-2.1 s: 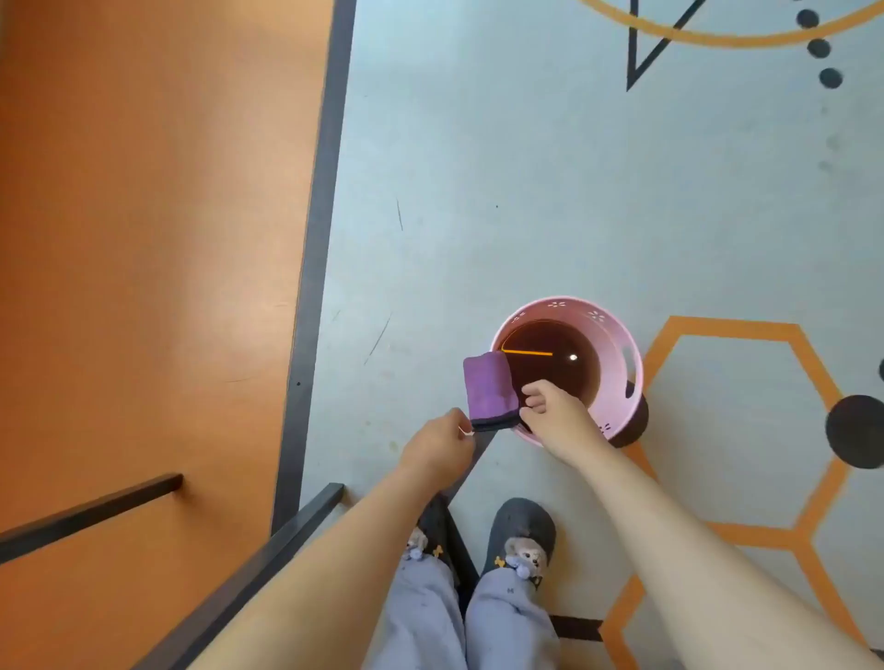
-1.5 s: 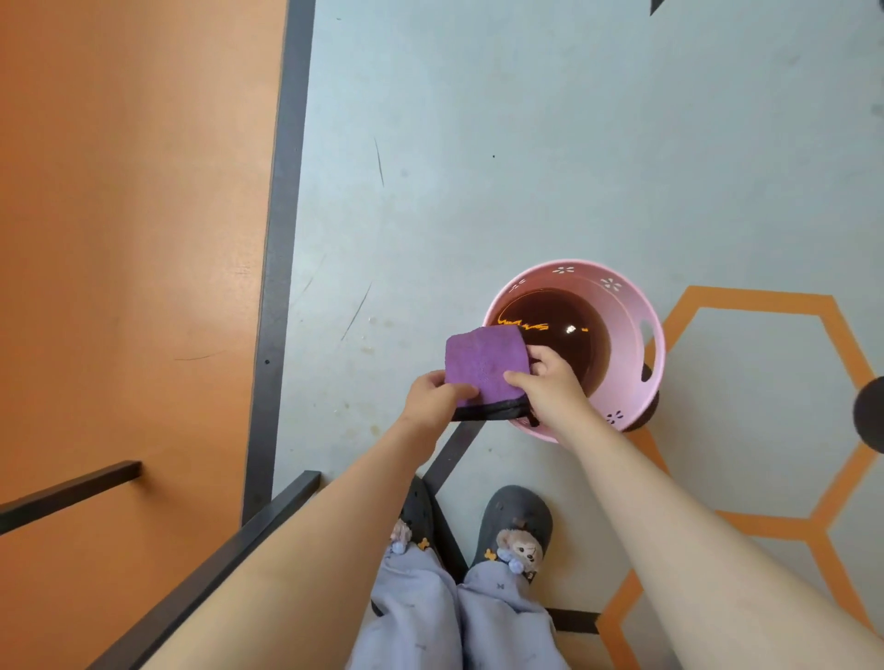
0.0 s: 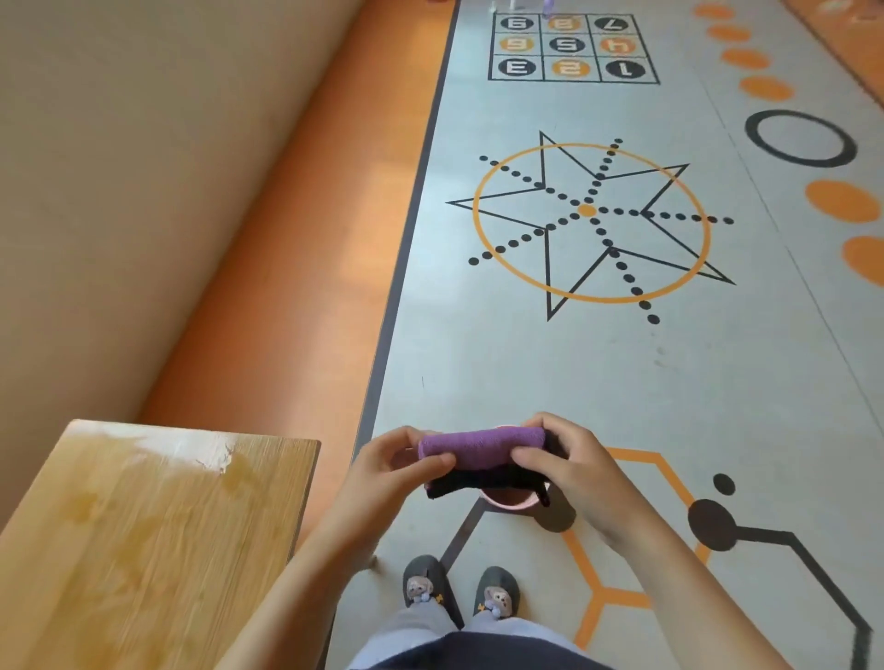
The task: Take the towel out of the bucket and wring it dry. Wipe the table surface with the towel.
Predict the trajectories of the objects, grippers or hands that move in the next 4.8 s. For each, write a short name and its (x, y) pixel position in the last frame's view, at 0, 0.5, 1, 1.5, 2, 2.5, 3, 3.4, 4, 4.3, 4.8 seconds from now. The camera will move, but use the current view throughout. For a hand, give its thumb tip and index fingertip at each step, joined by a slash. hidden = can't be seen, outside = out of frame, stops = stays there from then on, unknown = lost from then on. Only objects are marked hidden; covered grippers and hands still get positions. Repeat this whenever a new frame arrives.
purple towel with black trim: (483, 455) (477, 413) (467, 406) (397, 483) outside outside outside hidden hidden hidden hidden
left hand: (455, 464)/(439, 461) (459, 418)/(438, 426) (480, 425)/(472, 400) (398, 482)/(407, 463) outside outside outside unknown
right hand: (510, 453)/(513, 457) (477, 410)/(514, 419) (480, 402)/(473, 405) (445, 474)/(431, 484) (332, 635)/(325, 625) outside outside outside unknown

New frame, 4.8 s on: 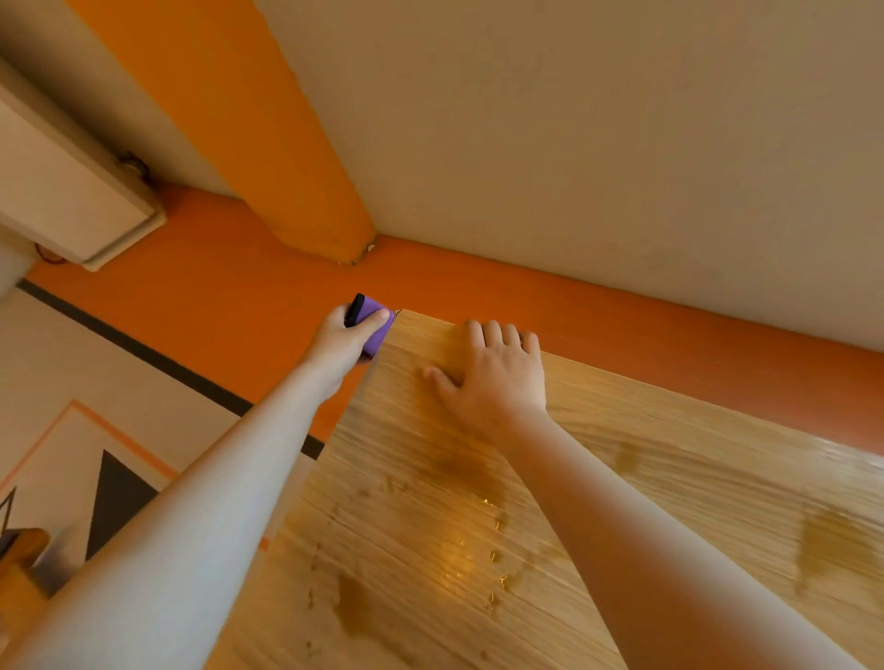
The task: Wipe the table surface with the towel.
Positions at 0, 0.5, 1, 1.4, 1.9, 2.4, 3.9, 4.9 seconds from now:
purple towel with black trim: (370, 322) (354, 354) (373, 320) (352, 361) (298, 460) (301, 452) outside outside
left hand: (386, 310)/(382, 311) (375, 351)/(375, 342) (390, 317)/(392, 314) (369, 359)/(373, 351) (318, 450)/(320, 434) (322, 441)/(324, 429) outside outside
right hand: (428, 361)/(469, 323) (426, 362)/(467, 317) (427, 363)/(467, 316) (427, 362)/(467, 316) (426, 365)/(468, 314) (426, 366)/(466, 316) (427, 370)/(470, 317) outside/(559, 595)

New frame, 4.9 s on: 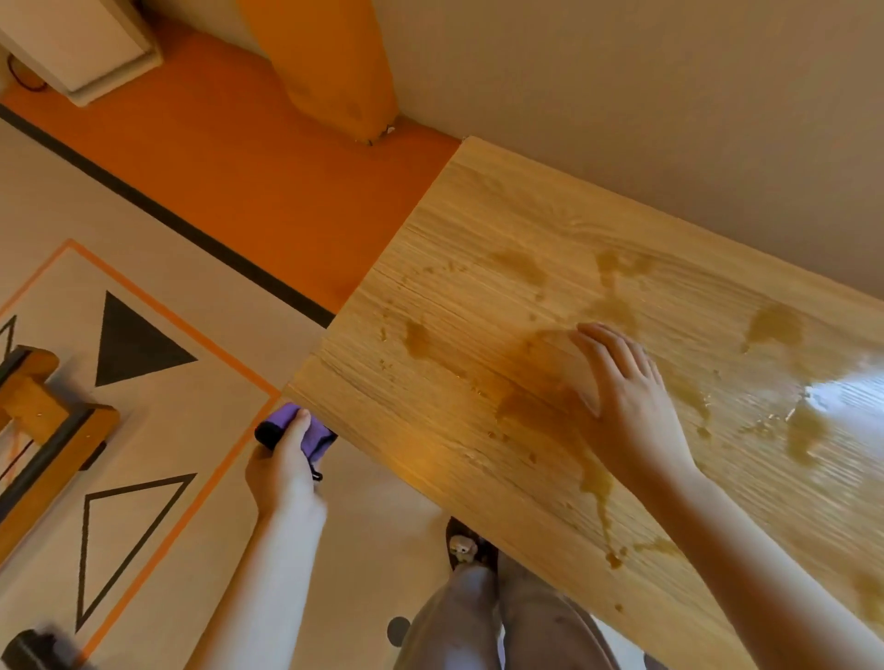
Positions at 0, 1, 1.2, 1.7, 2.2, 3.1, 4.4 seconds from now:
purple towel with black trim: (298, 434) (341, 468) (427, 530) (387, 503) (420, 534) (494, 601) (571, 639)
left hand: (306, 412)/(298, 411) (353, 446)/(340, 444) (438, 510)/(431, 489) (400, 483)/(390, 476) (429, 516)/(423, 509) (492, 607)/(499, 599) (500, 563)/(507, 492)
right hand: (565, 386)/(576, 333) (460, 489)/(432, 459) (467, 483)/(436, 465) (456, 485)/(433, 471) (483, 522)/(454, 491) (563, 642)/(553, 646) (589, 631)/(572, 648)

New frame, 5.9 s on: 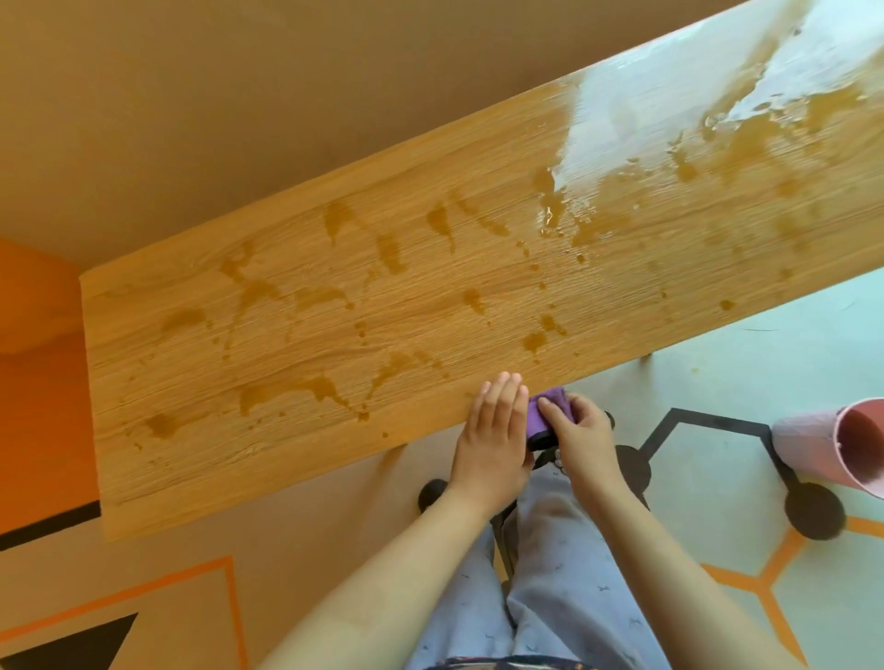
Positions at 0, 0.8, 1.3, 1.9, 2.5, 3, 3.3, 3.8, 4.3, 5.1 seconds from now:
purple towel with black trim: (548, 416) (651, 376) (753, 336) (767, 334) (870, 291) outside outside outside outside outside
left hand: (525, 451)/(515, 387) (576, 389)/(554, 359) (652, 318)/(622, 296) (651, 318)/(622, 294) (651, 318)/(623, 295) (650, 316)/(623, 288) (674, 304)/(630, 289) outside outside outside
right hand: (543, 399)/(539, 407) (647, 357)/(649, 359) (751, 314)/(755, 314) (764, 312)/(765, 311) (865, 270)/(869, 270) outside outside outside outside outside

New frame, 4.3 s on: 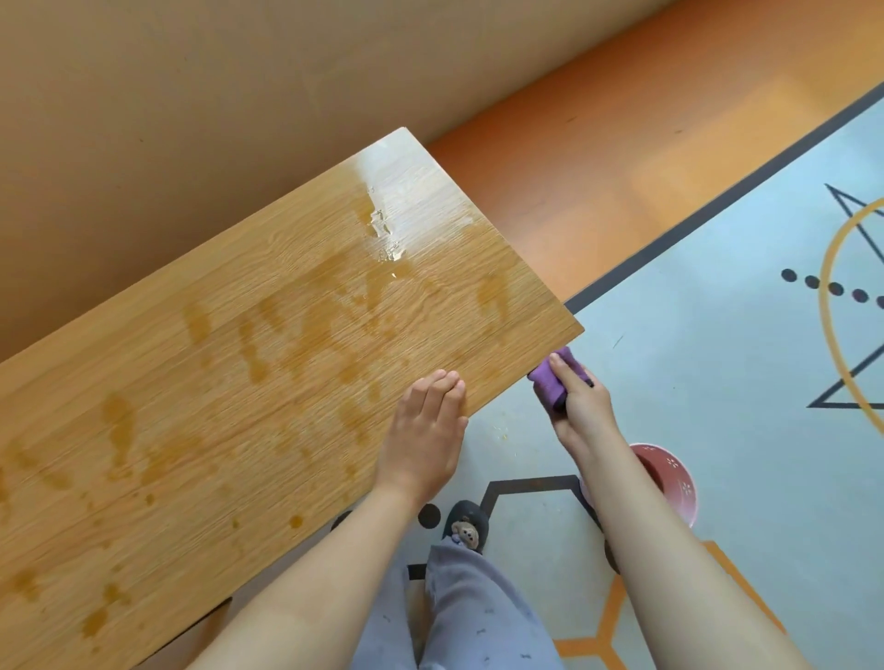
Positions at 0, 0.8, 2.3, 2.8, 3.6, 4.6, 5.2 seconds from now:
purple towel with black trim: (558, 377) (596, 315) (527, 240) (452, 158) (420, 125) (387, 117) (316, 159)
left hand: (461, 417)/(456, 384) (462, 390)/(457, 367) (457, 211)/(437, 193) (455, 204)/(435, 192) (460, 201)/(437, 192) (260, 204)/(269, 229) (260, 208)/(269, 225)
right hand: (548, 358)/(552, 355) (588, 309)/(571, 305) (515, 241)/(505, 237) (442, 159)/(433, 155) (410, 125)/(403, 119) (382, 126)/(379, 135) (311, 173)/(311, 175)

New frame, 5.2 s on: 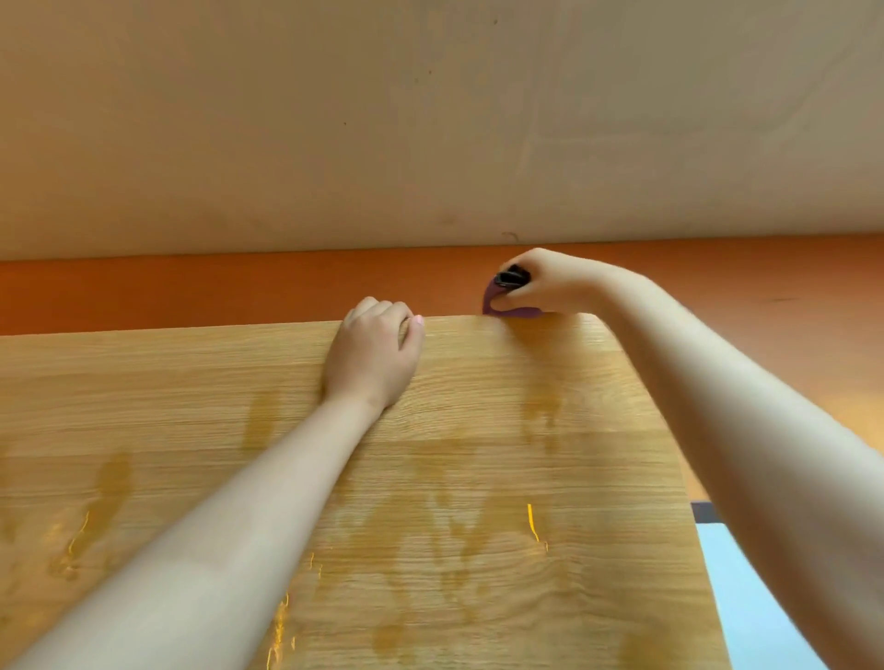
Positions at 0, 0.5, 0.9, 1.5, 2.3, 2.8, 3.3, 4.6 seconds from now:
purple towel with black trim: (508, 293) (520, 290) (468, 295) (403, 293) (189, 300) (375, 299) (226, 300) (19, 310)
left hand: (412, 316)/(408, 333) (409, 315)/(405, 334) (413, 316)/(406, 327) (388, 318)/(383, 276) (211, 329)/(195, 331) (217, 326)/(201, 336) (214, 327)/(200, 332) (9, 346)/(26, 340)
right hand: (493, 307)/(491, 305) (503, 308)/(495, 303) (454, 312)/(445, 311) (381, 313)/(380, 317) (162, 317)/(194, 324) (362, 313)/(357, 312) (201, 320)/(217, 318) outside/(27, 332)

